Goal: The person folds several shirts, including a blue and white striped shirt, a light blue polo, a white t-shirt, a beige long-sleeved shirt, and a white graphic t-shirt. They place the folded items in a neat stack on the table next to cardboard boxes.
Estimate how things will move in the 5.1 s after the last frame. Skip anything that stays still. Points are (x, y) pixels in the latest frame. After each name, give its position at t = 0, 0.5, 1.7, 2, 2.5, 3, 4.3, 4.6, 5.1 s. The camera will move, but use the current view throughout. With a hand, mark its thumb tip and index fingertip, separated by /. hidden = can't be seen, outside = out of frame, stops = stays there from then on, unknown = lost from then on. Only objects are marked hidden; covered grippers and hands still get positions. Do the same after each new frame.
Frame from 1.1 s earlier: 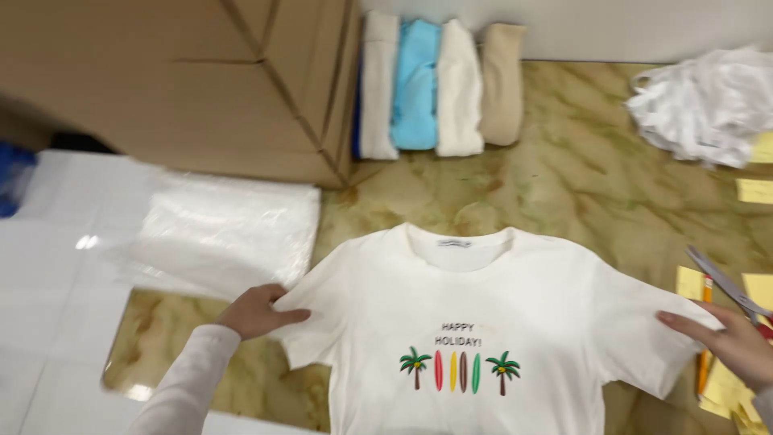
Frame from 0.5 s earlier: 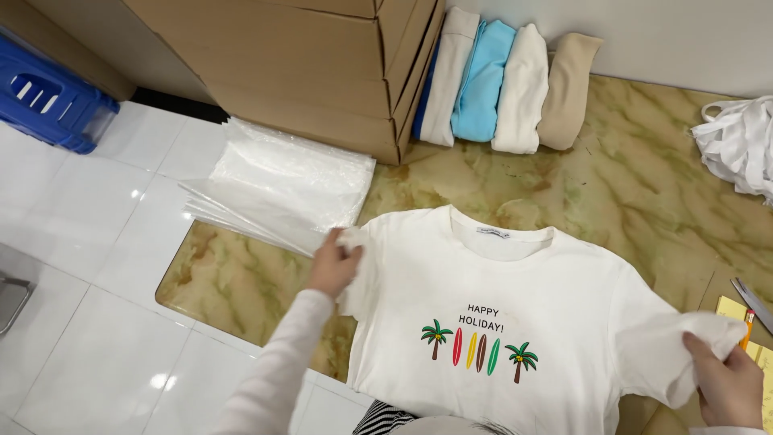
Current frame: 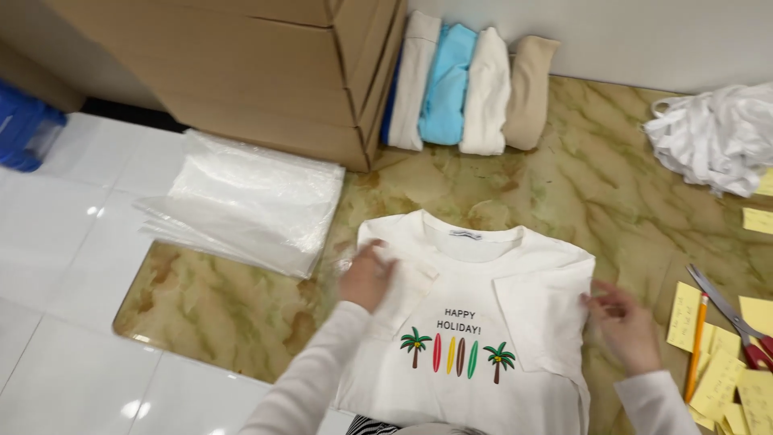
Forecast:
white graphic t-shirt: (465, 338) (463, 342) (460, 371) (459, 372) (458, 386) (464, 390) (482, 362) (480, 359) (478, 349)
left hand: (395, 261)/(385, 246) (375, 241)/(374, 232) (371, 305)/(363, 290) (361, 307)/(359, 298) (362, 342)/(357, 309) (352, 346)/(358, 319) (376, 304)/(372, 265) (376, 286)/(384, 261) (380, 314)/(378, 300)
right hand: (585, 298)/(589, 288) (577, 266)/(588, 254) (567, 345)/(572, 343) (568, 357)/(571, 349) (560, 396)/(569, 359) (566, 400)/(568, 390) (571, 324)/(572, 288) (567, 309)/(550, 279) (565, 322)/(555, 282)

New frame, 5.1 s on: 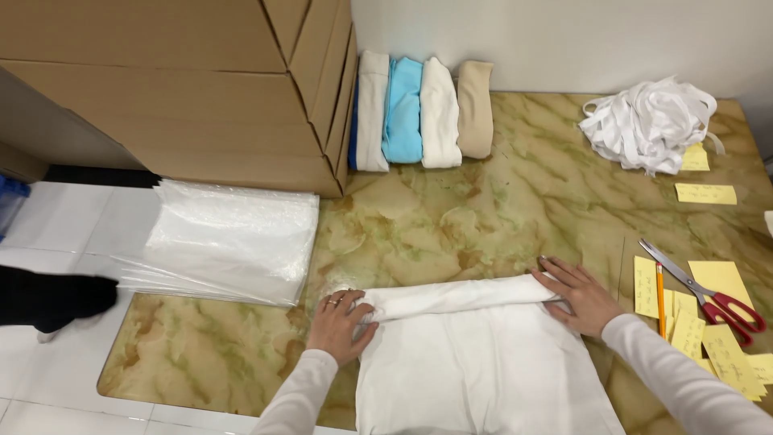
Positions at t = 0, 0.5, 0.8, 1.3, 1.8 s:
white graphic t-shirt: (471, 344) (475, 356) (481, 367) (478, 375) (482, 377)
left hand: (373, 325)/(370, 313) (375, 324)/(364, 305) (370, 359)/(367, 342) (372, 353)/(366, 330) (381, 356)/(369, 341)
right hand: (546, 306)/(531, 269) (540, 296)/(543, 278) (560, 336)/(558, 320) (550, 335)/(549, 313) (570, 352)/(572, 338)

